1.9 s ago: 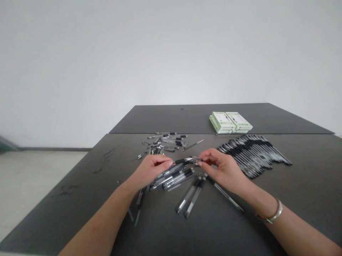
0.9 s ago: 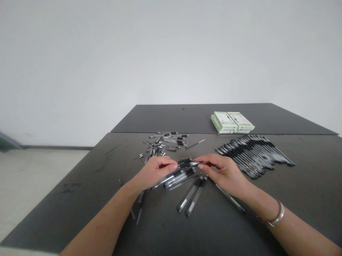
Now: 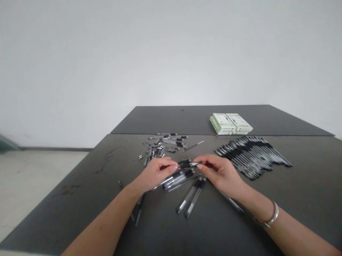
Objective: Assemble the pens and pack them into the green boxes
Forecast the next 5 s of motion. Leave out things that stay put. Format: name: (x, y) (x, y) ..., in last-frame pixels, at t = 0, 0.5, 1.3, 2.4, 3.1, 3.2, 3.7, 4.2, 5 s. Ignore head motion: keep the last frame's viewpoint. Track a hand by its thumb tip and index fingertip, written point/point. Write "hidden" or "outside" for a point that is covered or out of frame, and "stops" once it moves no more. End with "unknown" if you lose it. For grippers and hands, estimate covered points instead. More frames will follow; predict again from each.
clear pen with black grip: (176, 166) (176, 167) (182, 166) (226, 165) (228, 163) (227, 163) (229, 162) (228, 162) (231, 164)
clear pen cap with black clip: (196, 164) (196, 163) (200, 160) (215, 152) (217, 152) stops
right hand: (198, 166)/(193, 163) (199, 165)/(196, 161) (197, 163)/(194, 160) (218, 159)/(219, 157) (224, 157)/(226, 155) (224, 157)/(226, 155) (225, 156)/(228, 154) (222, 154)/(224, 154) (191, 168)/(186, 167)

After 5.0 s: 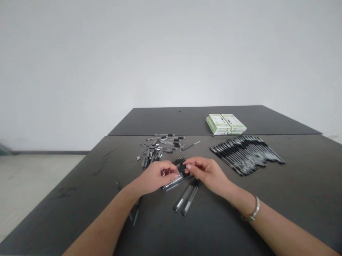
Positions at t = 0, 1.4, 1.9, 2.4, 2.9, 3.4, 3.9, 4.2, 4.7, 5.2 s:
clear pen barrel with black grip: (168, 171) (161, 164) (161, 163) (161, 163) (160, 160) (160, 160) (160, 160) (161, 162) (165, 165) (164, 166)
thin black ink refill: hidden (167, 179) (167, 177) (176, 165) (198, 149) (199, 152) (200, 151) (201, 152) (186, 161) (168, 165)
left hand: (177, 175)/(177, 176) (168, 159)/(170, 164) (167, 159)/(170, 164) (168, 159)/(171, 162) (168, 160)/(170, 162) (167, 160)/(169, 164) (167, 161)/(169, 163) (167, 162)/(170, 165) (171, 166)/(173, 168) (170, 166)/(172, 168)
right hand: (187, 166)/(183, 166) (177, 172)/(176, 171) (176, 174)/(173, 177) (184, 167)/(180, 168) (203, 151)/(203, 148) (205, 151)/(205, 151) (206, 151)/(206, 151) (206, 151)/(207, 153) (195, 161)/(194, 161) (196, 156)/(196, 157)

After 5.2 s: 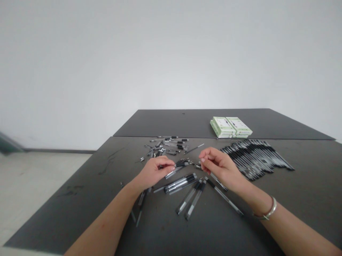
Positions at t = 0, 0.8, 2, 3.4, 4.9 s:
clear pen barrel with black grip: (168, 167) (161, 155) (171, 167) (172, 169) (172, 170)
silver pen tip: hidden (178, 149) (197, 161) (192, 166) (192, 168)
left hand: (174, 167)/(176, 170) (166, 155)/(167, 155) (176, 168)/(178, 172) (177, 170)/(179, 174) (178, 171)/(179, 175)
right hand: (201, 158)/(201, 159) (180, 152)/(177, 153) (195, 163)/(193, 159) (193, 166)/(194, 172) (193, 169)/(194, 175)

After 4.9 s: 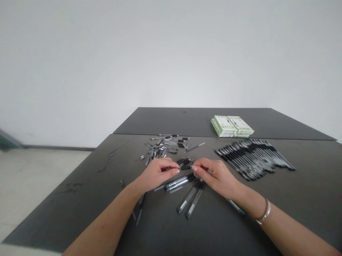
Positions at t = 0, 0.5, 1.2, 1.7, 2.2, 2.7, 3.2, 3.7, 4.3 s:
clear pen barrel with black grip: (173, 169) (174, 168) (174, 167) (174, 167) (167, 158) (164, 156) (164, 157) (171, 162) (173, 164)
silver pen tip: (193, 167) (193, 167) (194, 167) (194, 166) (186, 149) (183, 147) (184, 147) (192, 156) (193, 159)
clear pen cap with black clip: hidden hidden hidden hidden (182, 144) (182, 143) (188, 143) (200, 158) (205, 156)
left hand: (179, 171)/(180, 174) (178, 170)/(180, 173) (176, 167)/(176, 175) (177, 167)/(176, 175) (169, 157)/(171, 161) (167, 155)/(169, 159) (168, 155)/(170, 159) (174, 161)/(175, 166) (175, 164)/(176, 169)
right hand: (194, 168)/(195, 174) (195, 168)/(194, 172) (195, 167)/(195, 173) (194, 166)/(194, 172) (195, 156)/(191, 159) (185, 147)/(186, 147) (191, 147)/(187, 145) (201, 160)/(196, 152) (206, 157)/(206, 151)

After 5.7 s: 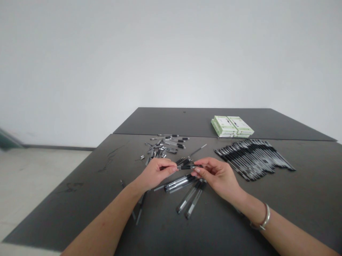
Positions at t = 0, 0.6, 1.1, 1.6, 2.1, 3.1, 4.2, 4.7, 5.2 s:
clear pen barrel with black grip: (175, 168) (178, 166) (197, 158) (228, 164) (231, 168) stops
clear pen cap with black clip: (197, 166) (198, 164) (212, 152) (220, 148) (218, 155) stops
clear pen barrel with black grip: hidden hidden hidden (176, 166) (176, 166) (176, 166) (170, 165) (163, 158) (164, 159)
left hand: (178, 168)/(178, 175) (180, 168)/(181, 173) (178, 170)/(181, 171) (170, 158)/(171, 160) (166, 155)/(166, 156) (163, 159)/(164, 158) (176, 166)/(178, 164) (166, 155)/(168, 159) (168, 156)/(170, 160)
right hand: (195, 169)/(194, 164) (195, 167)/(192, 162) (206, 154)/(203, 155) (220, 152)/(220, 154) (220, 161)/(224, 160) (194, 167)/(189, 168) (182, 165)/(181, 165) (189, 161)/(185, 163) (186, 166)/(185, 167)

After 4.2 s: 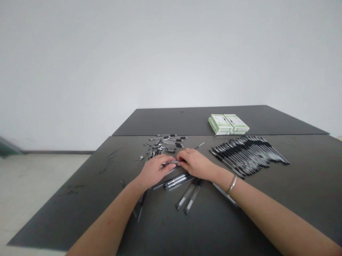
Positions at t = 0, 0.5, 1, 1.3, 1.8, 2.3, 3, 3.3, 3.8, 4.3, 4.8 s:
clear pen barrel with black grip: (168, 164) (161, 157) (162, 157) (160, 156) (160, 155) (161, 155) (164, 157) (165, 157) (165, 157) stops
thin black ink refill: hidden (174, 167) (174, 167) (176, 164) (193, 154) (194, 150) (202, 144) (201, 146) (203, 144) (202, 145) (190, 152)
left hand: (174, 164)/(176, 162) (164, 154)/(166, 158) (165, 154)/(168, 159) (164, 154)/(167, 157) (164, 153)/(166, 156) (164, 153)/(167, 157) (166, 154)/(168, 159) (166, 155)/(169, 159) stops
right hand: (179, 163)/(179, 163) (187, 159)/(183, 161) (184, 164)/(183, 165) (187, 162)/(186, 164) (198, 157)/(196, 159) (208, 145)/(204, 144) (214, 139)/(210, 140) (212, 141)/(208, 142) (215, 138)/(212, 140) (214, 138)/(211, 141) (204, 148)/(198, 147)

